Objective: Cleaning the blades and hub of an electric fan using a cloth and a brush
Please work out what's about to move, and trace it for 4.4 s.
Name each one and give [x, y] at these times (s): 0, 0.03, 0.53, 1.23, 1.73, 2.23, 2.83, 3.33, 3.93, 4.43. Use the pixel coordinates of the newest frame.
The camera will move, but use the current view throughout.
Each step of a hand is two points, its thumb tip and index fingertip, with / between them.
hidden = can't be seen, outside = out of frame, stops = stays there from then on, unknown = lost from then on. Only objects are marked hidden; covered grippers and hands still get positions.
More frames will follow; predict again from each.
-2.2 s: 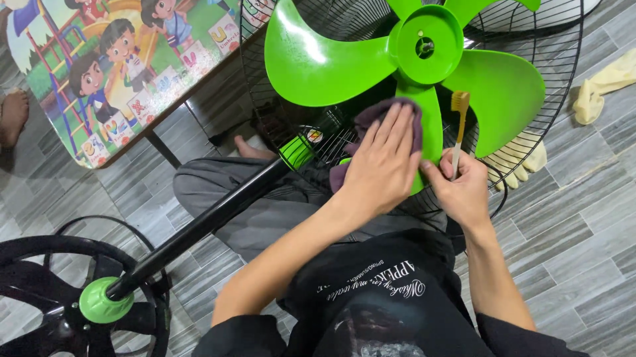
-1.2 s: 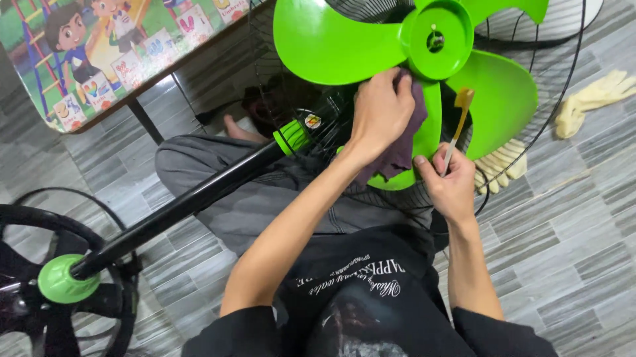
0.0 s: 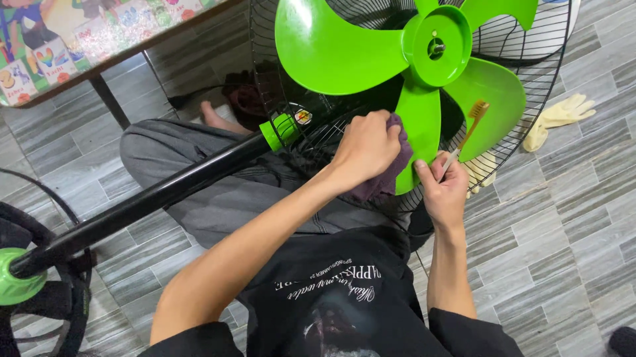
purple cleaning cloth: [388, 164] [389, 164] [393, 164] [369, 168] [371, 166] [371, 161] [371, 165] [364, 166] [372, 105] [417, 69]
orange and white toothbrush: [463, 141] [463, 139] [447, 112] [463, 104] [452, 76] [458, 73] [440, 70] [447, 74] [506, 82] [474, 79]
electric fan with green blades: [436, 47] [437, 46] [445, 42] [435, 47] [441, 44] [439, 43] [439, 47] [431, 49] [420, 49] [469, 37]
left hand: [395, 129]/[392, 127] [394, 128]/[392, 125] [394, 137]/[386, 136] [372, 123]/[366, 121] [374, 123]/[371, 116] [372, 123]/[368, 120] [372, 126]/[368, 125] [367, 124]/[362, 124] [373, 102]/[375, 78] [428, 108]/[445, 50]
right hand: [419, 164]/[437, 184] [418, 164]/[436, 184] [457, 121]/[476, 150] [476, 107]/[504, 130] [461, 74]/[496, 111] [468, 74]/[510, 108] [451, 73]/[494, 99] [458, 77]/[501, 106] [500, 108]/[490, 137] [432, 122]/[436, 100]

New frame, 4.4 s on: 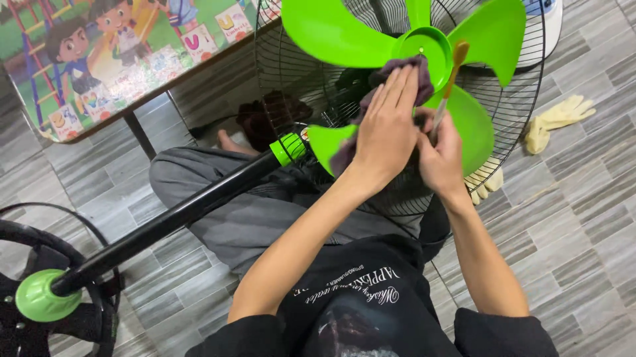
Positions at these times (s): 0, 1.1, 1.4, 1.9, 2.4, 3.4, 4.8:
purple cleaning cloth: [393, 89] [362, 131] [349, 89] [394, 126] [380, 139] [376, 129] [375, 121]
orange and white toothbrush: [447, 91] [373, 163] [462, 140] [428, 68] [437, 94] [441, 106] [438, 110]
left hand: [408, 121]/[413, 71] [345, 128]/[360, 133] [350, 125]/[345, 85] [386, 152]/[386, 139] [377, 140]/[370, 111] [362, 125]/[390, 106] [350, 82]/[350, 102]
right hand: [416, 134]/[416, 114] [382, 176]/[392, 215] [465, 160]/[458, 187] [418, 91]/[431, 102] [407, 123]/[420, 135] [405, 129]/[423, 149] [404, 129]/[421, 152]

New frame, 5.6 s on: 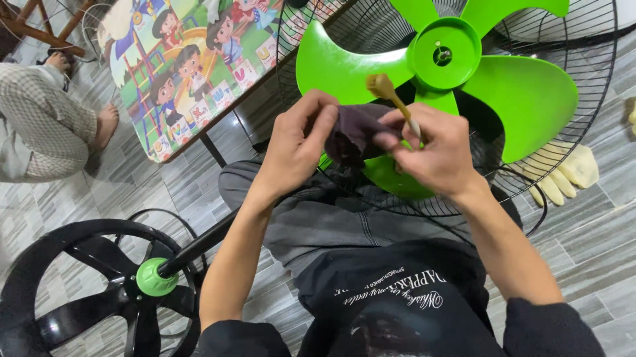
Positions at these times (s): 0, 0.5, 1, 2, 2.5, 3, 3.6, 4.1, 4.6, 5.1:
purple cleaning cloth: [356, 134] [349, 129] [341, 156] [389, 127] [401, 119] [370, 118] [374, 116] stops
orange and white toothbrush: [402, 109] [433, 30] [497, 55] [474, 125] [455, 131] [433, 127] [452, 88] [446, 84] [436, 89] [436, 86]
electric fan with green blades: [443, 56] [443, 56] [443, 56] [434, 56] [432, 59] [439, 59] [423, 62] [427, 61] stops
left hand: [333, 114]/[339, 116] [310, 156]/[323, 120] [297, 124]/[329, 128] [407, 101]/[400, 105] [419, 109]/[408, 109] [419, 103]/[397, 105] [389, 98]/[392, 96] [399, 95]/[396, 97] [396, 97]/[391, 96] [398, 92]/[394, 95]
right hand: [388, 138]/[383, 124] [382, 81]/[427, 95] [452, 85]/[460, 103] [435, 154]/[460, 173] [423, 156]/[448, 175] [401, 152]/[425, 172] [462, 81]/[508, 81] [466, 71]/[515, 72] [478, 67]/[502, 87] [454, 73]/[505, 80]

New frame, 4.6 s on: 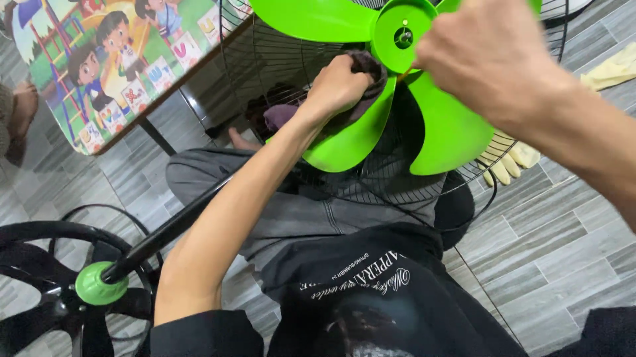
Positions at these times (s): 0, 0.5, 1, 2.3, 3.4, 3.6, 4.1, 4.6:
purple cleaning cloth: [350, 101] [350, 98] [351, 97] [373, 155] [331, 124] [323, 103] [323, 114] [317, 125]
orange and white toothbrush: [412, 69] [413, 66] [458, 74] [482, 66] [451, 76] stops
electric fan with green blades: [403, 37] [405, 33] [399, 31] [407, 37] [428, 27] [437, 33] [433, 33] [430, 30]
left hand: [370, 77]/[365, 75] [372, 72]/[368, 74] [372, 76]/[365, 79] [383, 175]/[384, 170] [327, 129]/[322, 96] [310, 92]/[317, 84] [312, 112]/[326, 113] [306, 129]/[326, 131]
right hand: [456, 44]/[481, 67] [431, 51]/[484, 60] [475, 72]/[522, 68] [442, 100]/[459, 114] [403, 111]/[420, 122] [394, 111]/[414, 123] stops

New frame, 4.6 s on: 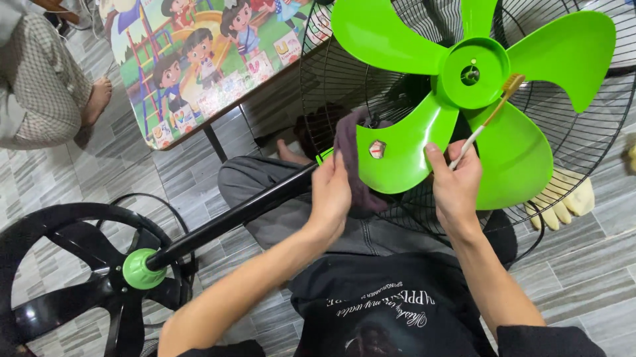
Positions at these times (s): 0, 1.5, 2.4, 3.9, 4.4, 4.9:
purple cleaning cloth: [350, 149] [357, 176] [351, 141] [398, 187] [449, 196] [493, 206]
orange and white toothbrush: [486, 121] [492, 121] [502, 125] [520, 209] [514, 191] [581, 183]
electric fan with green blades: [471, 74] [463, 72] [464, 72] [457, 66] [465, 66] [462, 73]
left hand: [338, 151]/[357, 155] [364, 181]/[373, 176] [358, 159]/[358, 144] [399, 204]/[390, 180] [457, 234]/[436, 207] [435, 187]/[439, 163]
right hand: [425, 145]/[448, 158] [431, 144]/[453, 160] [440, 149]/[466, 166] [459, 207]/[479, 239] [458, 211]/[500, 227] [522, 209]/[532, 214]

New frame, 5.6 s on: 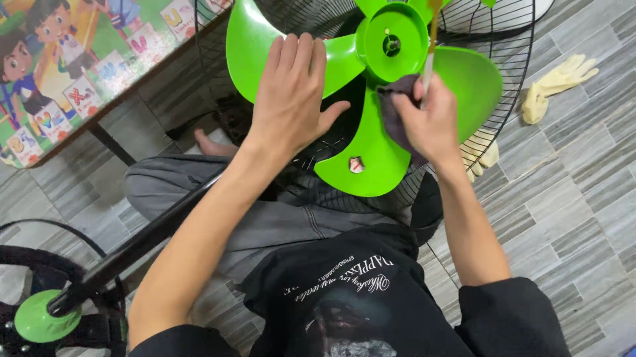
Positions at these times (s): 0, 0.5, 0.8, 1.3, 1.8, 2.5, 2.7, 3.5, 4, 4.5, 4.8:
purple cleaning cloth: [399, 114] [398, 147] [389, 126] [386, 134] [387, 119] [386, 140] [389, 170] [410, 187] [403, 161] [407, 176] [401, 130]
orange and white toothbrush: [431, 52] [436, 84] [426, 61] [428, 65] [442, 38] [442, 76] [445, 122] [476, 148] [449, 102] [458, 131] [450, 41]
electric fan with green blades: [392, 44] [390, 51] [390, 48] [383, 43] [379, 38] [387, 47] [385, 49] [383, 43] [383, 47] [380, 42] [385, 48]
left hand: [343, 100]/[315, 39] [352, 87]/[315, 44] [351, 83]/[311, 43] [348, 89]/[305, 46] [345, 85]/[301, 47] [346, 81]/[309, 42] [345, 81]/[310, 44] [358, 99]/[309, 72] stops
right hand: [398, 99]/[418, 102] [399, 130]/[416, 132] [384, 114]/[411, 115] [386, 114]/[413, 114] [398, 85]/[417, 84] [401, 118]/[414, 114] [407, 160]/[421, 161] [425, 184]/[448, 185] [410, 148]/[433, 146] [411, 172]/[439, 166] [409, 96]/[426, 92]

